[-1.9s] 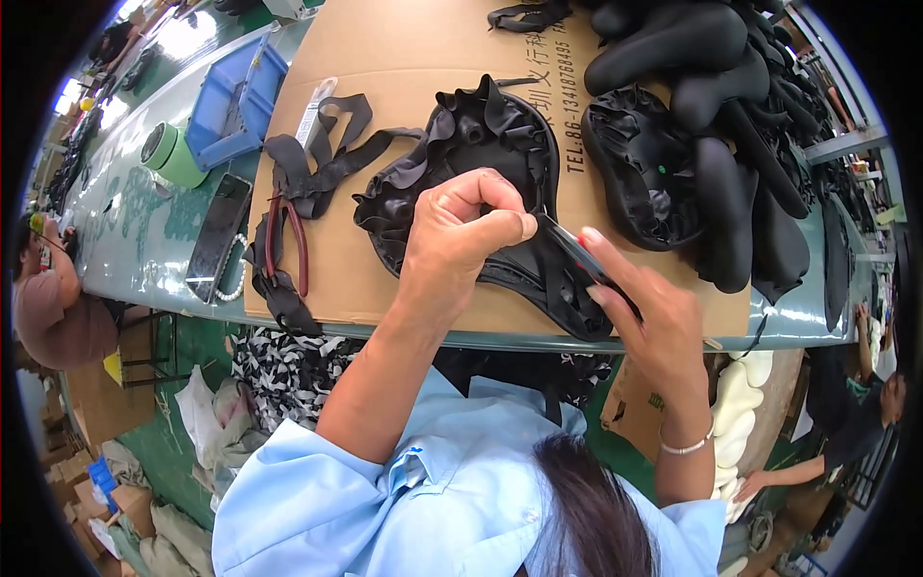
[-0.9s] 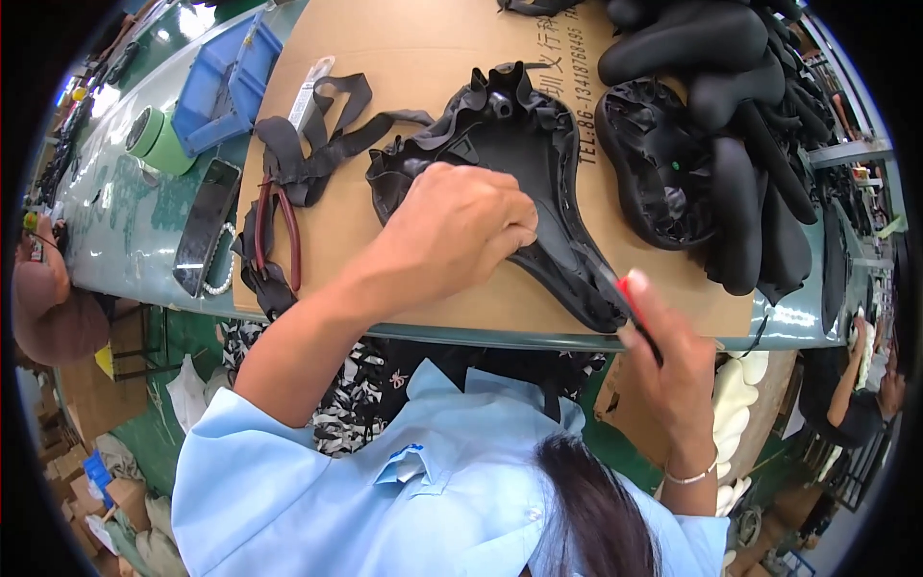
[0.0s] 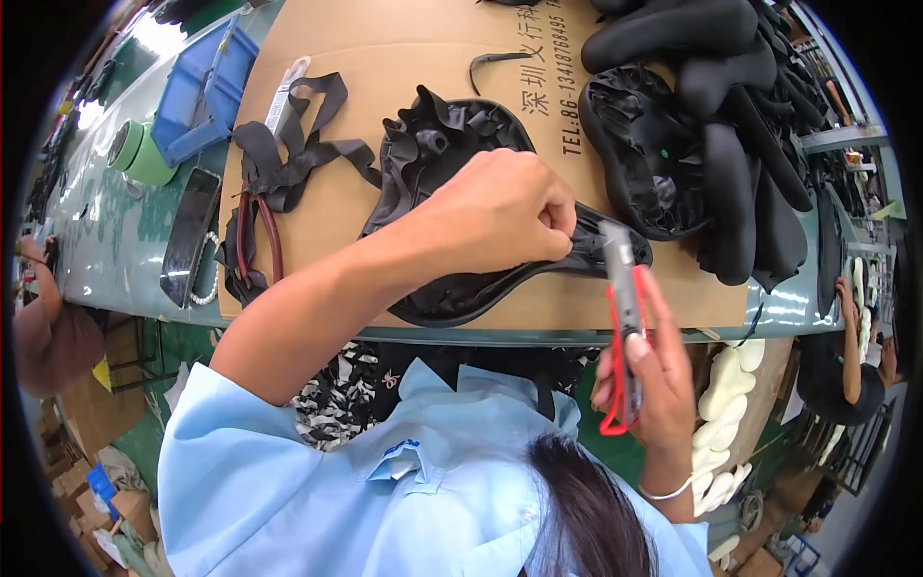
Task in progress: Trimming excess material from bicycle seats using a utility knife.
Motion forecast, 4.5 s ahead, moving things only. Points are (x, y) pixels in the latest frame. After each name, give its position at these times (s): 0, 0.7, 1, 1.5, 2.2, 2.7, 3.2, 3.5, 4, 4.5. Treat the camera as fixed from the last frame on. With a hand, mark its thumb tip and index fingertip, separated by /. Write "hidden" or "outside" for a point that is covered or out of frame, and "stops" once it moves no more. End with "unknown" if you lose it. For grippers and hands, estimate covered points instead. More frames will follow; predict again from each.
red utility knife: (623, 329) (603, 325) (564, 273) (583, 259) (591, 151) (628, 233) (618, 240) (645, 281) (618, 309) (605, 320)
black bicycle seat: (476, 216) (479, 218) (461, 267) (465, 286) (476, 228) (472, 228) (456, 231) (459, 229) (461, 228) (451, 221)
left hand: (555, 242)/(541, 229) (503, 81)/(497, 59) (370, 189)/(366, 182) (389, 204)/(377, 215) (429, 254)/(415, 247) (587, 257)/(566, 262) (570, 263)/(563, 264) (567, 264)/(560, 269) (548, 268)/(537, 284) (494, 230)/(505, 246)
right hand: (635, 334)/(639, 272) (561, 360)/(566, 317) (522, 308)/(549, 271) (553, 289)/(559, 267) (588, 170)/(594, 156) (614, 265)/(623, 231) (607, 277)/(620, 236) (640, 307)/(657, 247) (634, 346)/(623, 281) (608, 353)/(626, 287)

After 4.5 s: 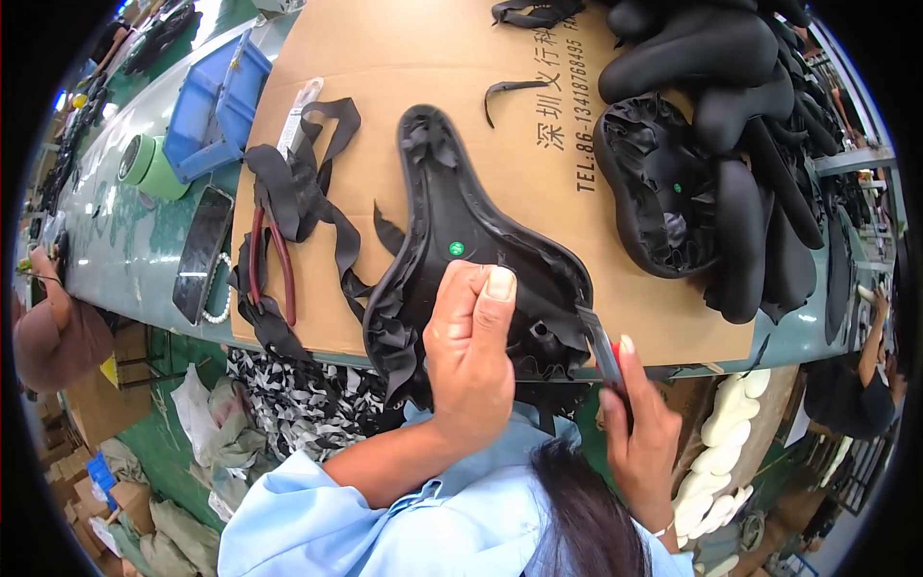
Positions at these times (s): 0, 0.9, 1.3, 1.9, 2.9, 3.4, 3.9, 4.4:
red utility knife: (609, 364) (582, 274) (623, 327) (569, 363) (594, 397) (696, 250) (663, 308) (658, 334)
black bicycle seat: (464, 274) (474, 213) (512, 205) (437, 211) (486, 370) (331, 266) (236, 40) (265, 14)
long black cover strip: hidden hidden hidden (486, 143) (160, 170) (347, 143) stops
left hand: (505, 284)/(516, 297) (582, 159)/(542, 170) (526, 133)/(513, 134) (468, 81)/(460, 96) (100, 140)/(119, 142) (257, 235)/(265, 211) (185, 56)/(192, 54) (205, 26)/(203, 25)
right hand: (610, 393)/(630, 334) (572, 309)/(588, 239) (599, 344)/(606, 271) (560, 378)/(588, 315) (574, 425)/(608, 364) (646, 258)/(697, 187) (634, 312)/(657, 283) (632, 344)/(652, 315)

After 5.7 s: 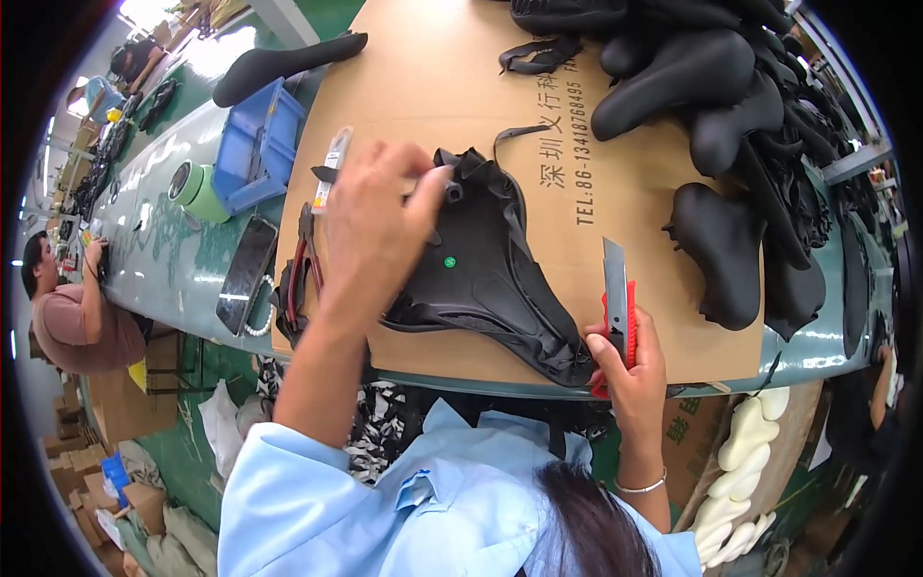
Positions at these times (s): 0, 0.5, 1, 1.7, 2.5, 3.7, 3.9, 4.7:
red utility knife: (617, 317) (572, 287) (591, 354) (596, 408) (644, 360) (561, 233) (615, 267) (593, 357)
black bicycle seat: (473, 274) (443, 272) (398, 284) (446, 298) (448, 289) (482, 313) (452, 294) (453, 298)
left hand: (445, 176)/(421, 170) (498, 260)/(482, 267) (504, 294)/(486, 300) (477, 338)/(478, 315) (528, 299)/(518, 281) (503, 320)/(496, 297) (545, 322)/(517, 317) (541, 337)/(533, 330)
right hand: (599, 333)/(613, 302) (578, 309)/(587, 248) (611, 381)/(588, 326) (585, 414)/(589, 376) (645, 381)/(666, 310) (552, 257)/(552, 237) (592, 287)/(600, 260) (609, 397)/(607, 329)

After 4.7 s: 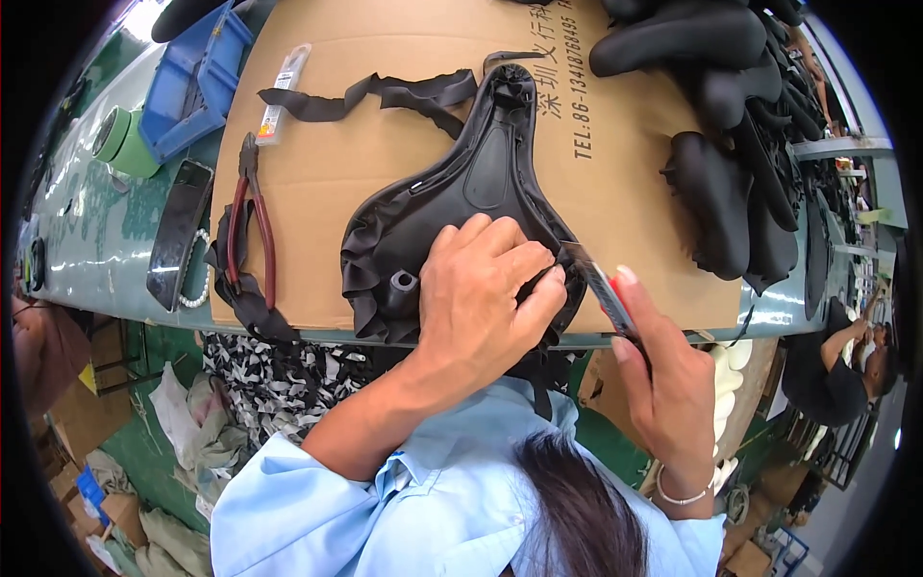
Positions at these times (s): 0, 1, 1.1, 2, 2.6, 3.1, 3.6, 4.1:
red utility knife: (610, 300) (616, 214) (604, 212) (596, 257) (601, 260) (635, 244) (616, 314) (600, 342)
black bicycle seat: (473, 224) (499, 156) (503, 154) (619, 107) (460, 180) (495, 243) (493, 292) (559, 282)
long black cover strip: hidden hidden hidden (587, 118) (536, 205) (482, 173) (470, 144) (459, 162)
left hand: (549, 277)/(537, 269) (542, 201)/(510, 201) (542, 199)/(508, 200) (618, 68)/(574, 93) (532, 180)/(521, 170) (430, 158)/(414, 160) outside/(434, 8) outside/(250, 25)
right hand: (624, 344)/(631, 268) (639, 241)/(623, 180) (635, 242)/(613, 183) (592, 303)/(609, 229) (602, 290)/(591, 222) (634, 271)/(628, 208) (628, 342)/(615, 273) (589, 372)/(625, 316)

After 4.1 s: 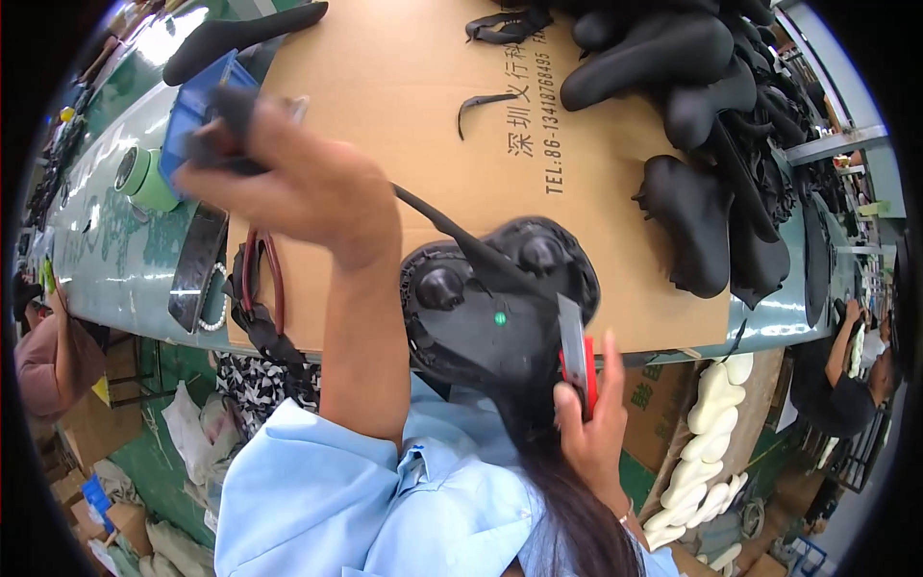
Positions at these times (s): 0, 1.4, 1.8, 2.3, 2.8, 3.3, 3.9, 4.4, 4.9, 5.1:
red utility knife: (575, 364) (629, 273) (611, 288) (625, 268) (611, 285) (585, 295) (633, 360) (599, 341) (638, 337) (668, 319)
black bicycle seat: (498, 310) outside outside outside hidden hidden hidden hidden hidden hidden
black bicycle seat: hidden outside outside (472, 217) (486, 231) (479, 229) (498, 238) (488, 235) (490, 235) (476, 256)
long black cover strip: (425, 213) (391, 12) stops
left hand: (266, 91)/(255, 105) outside outside (419, 191)/(404, 196) (539, 241)/(526, 237) (534, 261)/(521, 261) (511, 306)/(517, 285) (512, 288)/(507, 281) (515, 274)/(503, 268) (545, 292)/(537, 282)
right hand: (565, 391)/(600, 338) (612, 276)/(630, 253) (584, 294)/(599, 273) (604, 286)/(624, 263) (601, 311)/(623, 270) (593, 328)/(593, 269) (618, 381)/(645, 339) (600, 371)/(602, 327) (648, 362)/(608, 324) (654, 357)/(657, 305)

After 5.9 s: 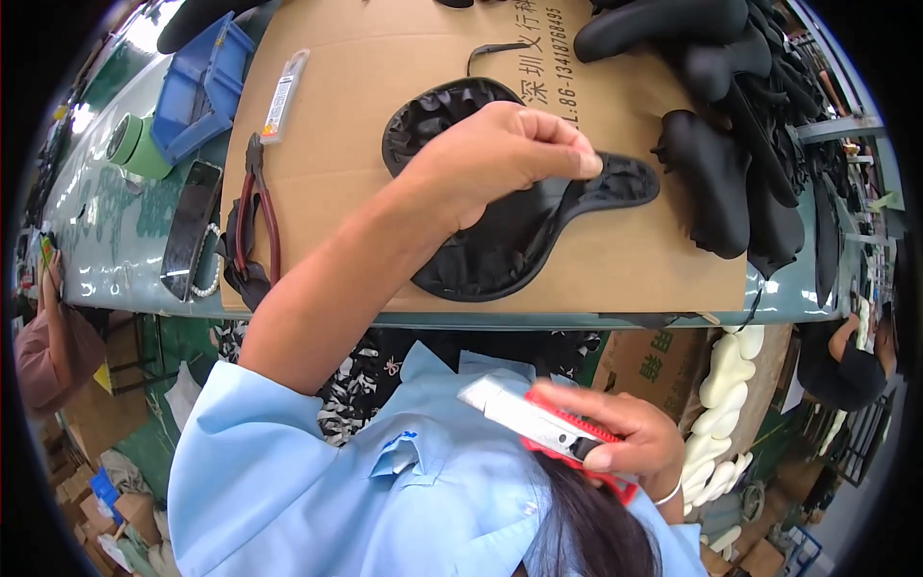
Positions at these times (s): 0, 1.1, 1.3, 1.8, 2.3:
red utility knife: (555, 433) (611, 168) (607, 187) (604, 232) (606, 255)
black bicycle seat: (498, 195) (474, 213) (432, 236) (440, 260) (434, 219)
left hand: (596, 183)/(587, 181) (411, 187)/(392, 182) (536, 225)/(503, 230) (516, 245)/(497, 272) (542, 205)/(515, 209)
right hand: (607, 404)/(576, 340) (591, 196)/(594, 173) (601, 224)/(608, 181) (623, 265)/(578, 216) (619, 286)/(614, 228)

